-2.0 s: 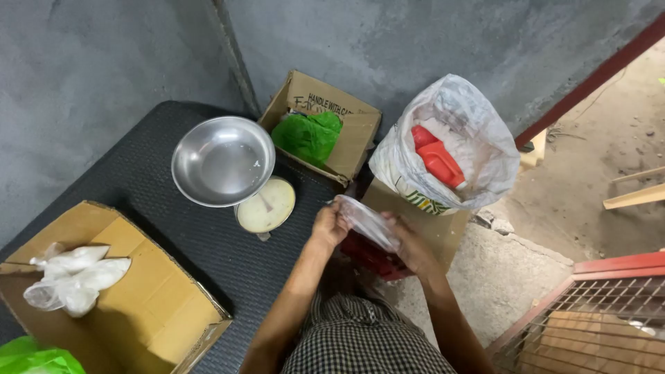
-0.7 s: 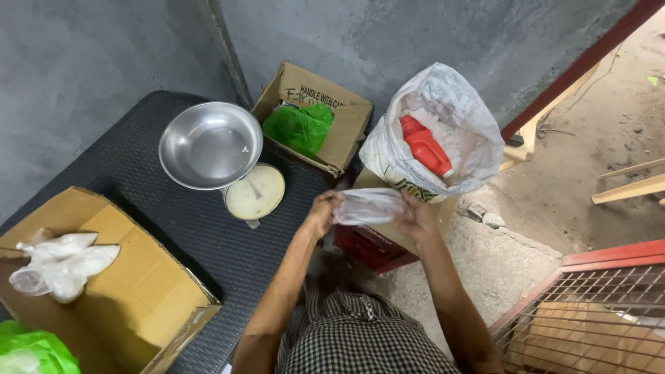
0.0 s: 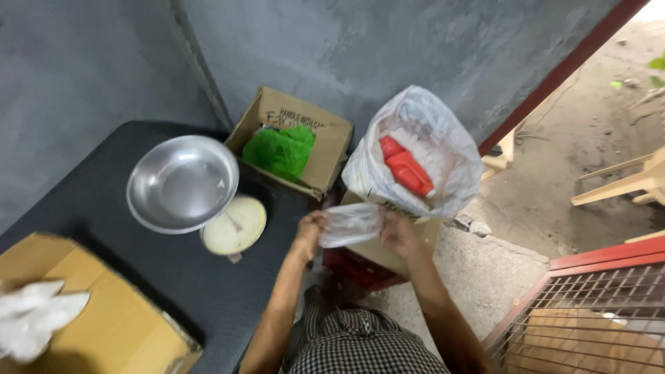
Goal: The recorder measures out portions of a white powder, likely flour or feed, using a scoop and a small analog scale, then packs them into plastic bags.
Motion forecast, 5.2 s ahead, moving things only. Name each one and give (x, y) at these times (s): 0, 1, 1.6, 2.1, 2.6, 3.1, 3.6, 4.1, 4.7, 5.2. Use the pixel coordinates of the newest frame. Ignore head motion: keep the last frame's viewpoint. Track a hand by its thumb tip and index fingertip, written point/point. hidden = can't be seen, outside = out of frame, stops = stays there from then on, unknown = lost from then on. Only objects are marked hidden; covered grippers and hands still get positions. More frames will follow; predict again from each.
small clear plastic bag: (349, 224) (325, 179) (358, 171) (350, 185) (355, 166) (347, 149) (352, 152) (359, 133) (333, 134) (316, 133)
red plastic scoop: (405, 167) (405, 167) (414, 176) (440, 191) (415, 179) (405, 156) (395, 155) (402, 157) (425, 161) (347, 164)
left hand: (325, 221)/(330, 218) (325, 170)/(324, 154) (387, 186)/(368, 162) (380, 194)/(370, 169) (381, 179)/(367, 164) (380, 151)/(370, 130) (377, 156)/(379, 139) (372, 144)/(360, 120) (324, 116)/(320, 116) (305, 133)/(302, 131)
right hand: (383, 210)/(376, 205) (408, 166)/(409, 158) (425, 175)/(434, 168) (455, 178)/(456, 183) (430, 179)/(431, 174) (417, 158)/(417, 149) (403, 157)/(405, 146) (414, 162)/(423, 158) (443, 170)/(450, 172) (364, 167)/(368, 164)

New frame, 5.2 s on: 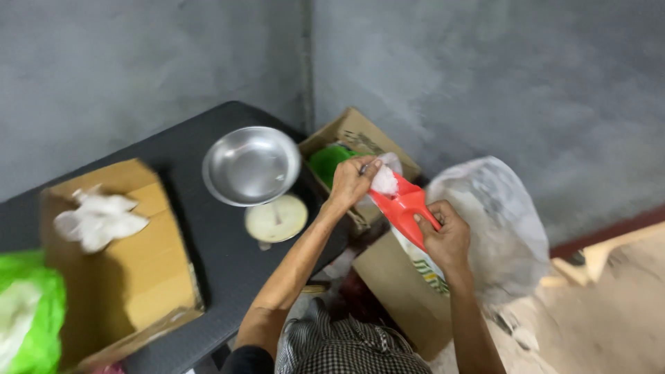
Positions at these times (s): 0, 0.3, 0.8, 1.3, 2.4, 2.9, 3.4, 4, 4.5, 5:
small clear plastic bag: (387, 166) (305, 149) (256, 171) (253, 166) (257, 172) (260, 176) (259, 176) (237, 172) (260, 170) (260, 170)
red plastic scoop: (403, 206) (322, 178) (268, 171) (256, 164) (251, 160) (263, 166) (256, 163) (413, 204) (481, 264) (479, 247)
left hand: (377, 162)/(375, 160) (298, 149)/(301, 144) (234, 156)/(240, 155) (226, 148)/(234, 150) (233, 146)/(238, 147) (240, 152)/(247, 157) (235, 155)/(235, 149) (294, 159)/(289, 142) (441, 252)/(425, 219) (426, 250)/(414, 220)
right hand: (418, 215)/(423, 215) (336, 184)/(346, 180) (279, 171)/(283, 158) (270, 158)/(262, 143) (269, 150)/(256, 140) (278, 150)/(267, 143) (272, 161)/(276, 150) (437, 223)/(447, 222) (492, 271)/(503, 269) (486, 251)/(494, 242)

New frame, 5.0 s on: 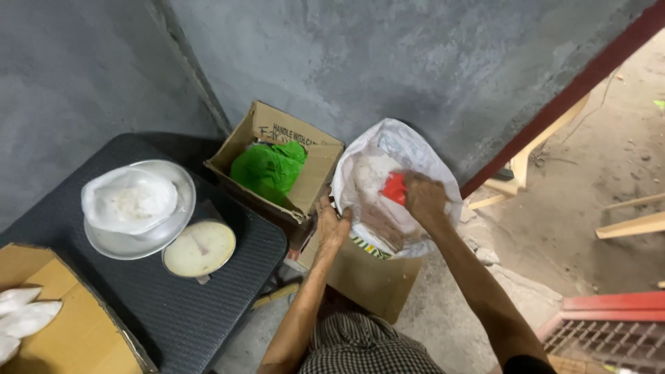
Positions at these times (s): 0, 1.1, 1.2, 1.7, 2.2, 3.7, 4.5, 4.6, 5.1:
small clear plastic bag: (129, 201) (129, 201) (129, 201) (129, 201) (129, 201) (102, 218) (126, 214) (129, 217) (122, 218)
red plastic scoop: (395, 188) (371, 184) (373, 186) (375, 184) (399, 184) (169, 216) (99, 214) (76, 219) (103, 224)
left hand: (347, 211)/(327, 187) (351, 189)/(342, 170) (350, 189)/(342, 170) (348, 184)/(339, 168) (350, 180)/(336, 170) (77, 246)/(35, 243) (90, 218)/(94, 212) (89, 217)/(94, 212) (83, 219)/(87, 212)
right hand: (401, 189)/(405, 178) (378, 186)/(383, 176) (379, 185)/(383, 172) (387, 196)/(395, 189) (412, 198)/(423, 195) (193, 211)/(188, 187) (108, 197)/(101, 196) (88, 206)/(88, 204) (118, 201)/(106, 207)

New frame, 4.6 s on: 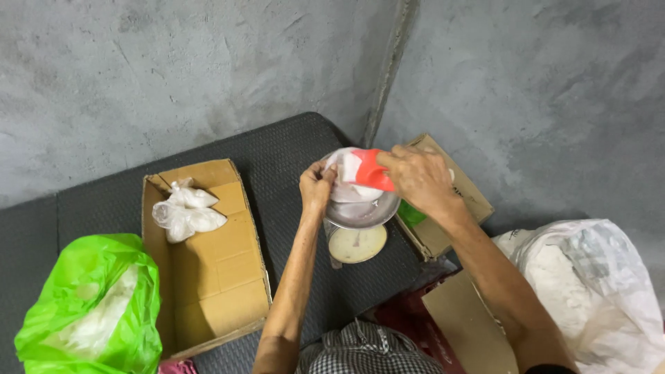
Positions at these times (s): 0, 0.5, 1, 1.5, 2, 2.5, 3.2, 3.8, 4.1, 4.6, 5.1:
small clear plastic bag: (348, 179) (347, 177) (348, 181) (372, 189) stops
red plastic scoop: (370, 170) (366, 181) (377, 182) (479, 214) (605, 322) (571, 273) (562, 267) (554, 278) (555, 280) (540, 274) (546, 275)
left hand: (335, 164)/(333, 161) (334, 164)/(334, 159) (334, 171)/(331, 163) (378, 184)/(362, 161) (518, 273)/(518, 250) (542, 293)/(534, 266) (539, 289)/(535, 260) (540, 290)/(542, 267) (536, 291)/(537, 268) stops
right hand: (386, 166)/(386, 164) (390, 171)/(376, 170) (403, 181)/(394, 172) (511, 239)/(519, 229) (626, 337)/(643, 331) (587, 281)/(593, 277) (568, 278)/(580, 270) (564, 281)/(573, 274) (571, 285)/(580, 278) (553, 286)/(559, 275) (557, 283)/(564, 275)

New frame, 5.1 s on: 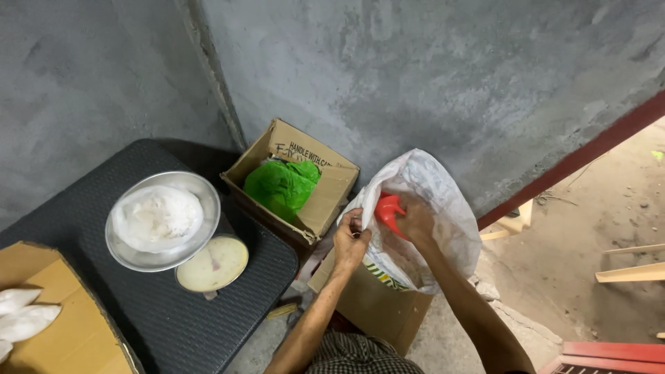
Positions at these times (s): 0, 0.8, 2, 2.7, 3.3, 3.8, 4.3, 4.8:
small clear plastic bag: (157, 218) (157, 218) (157, 218) (157, 218) (157, 218) (157, 218) (133, 207) (156, 204)
red plastic scoop: (389, 211) (397, 209) (390, 224) (418, 218) (415, 203) (336, 214) (182, 212) (143, 201)
left hand: (368, 231)/(361, 211) (362, 228)/(356, 209) (361, 226)/(355, 212) (359, 224)/(351, 208) (356, 244)/(363, 224) (271, 243)/(253, 228) (114, 220)/(81, 213) (118, 201)/(125, 197)
right hand: (397, 213)/(401, 204) (408, 213)/(416, 207) (408, 232)/(414, 229) (435, 229)/(442, 228) (433, 212)/(442, 209) (360, 220)/(366, 212) (189, 214)/(189, 189) (144, 197)/(139, 186)

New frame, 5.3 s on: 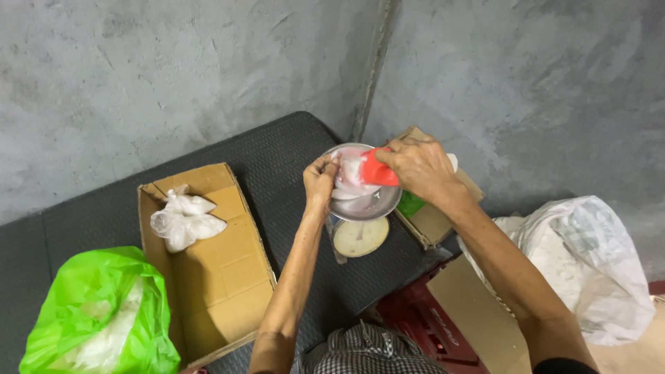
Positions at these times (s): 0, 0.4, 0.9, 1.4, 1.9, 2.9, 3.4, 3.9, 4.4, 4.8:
small clear plastic bag: (349, 173) (348, 175) (354, 176) (347, 168) (347, 168) (347, 168) (347, 168) (347, 168) (347, 168) (333, 169)
red plastic scoop: (376, 168) (375, 174) (417, 174) (613, 251) (540, 252) stops
left hand: (336, 160)/(342, 159) (335, 160)/(340, 157) (338, 168)/(327, 153) (444, 198)/(442, 195) (631, 278)/(624, 259) (627, 228)/(639, 239) (619, 264)/(622, 266) (597, 243)/(587, 217) (555, 234)/(565, 204) (335, 189)/(313, 172)
right hand: (389, 163)/(383, 158) (390, 167)/(385, 165) (452, 188)/(459, 176) (663, 270)/outside (617, 269)/(607, 265) (645, 227)/(613, 217) outside/(655, 209) outside (593, 167)/(592, 167) (402, 165)/(402, 149)

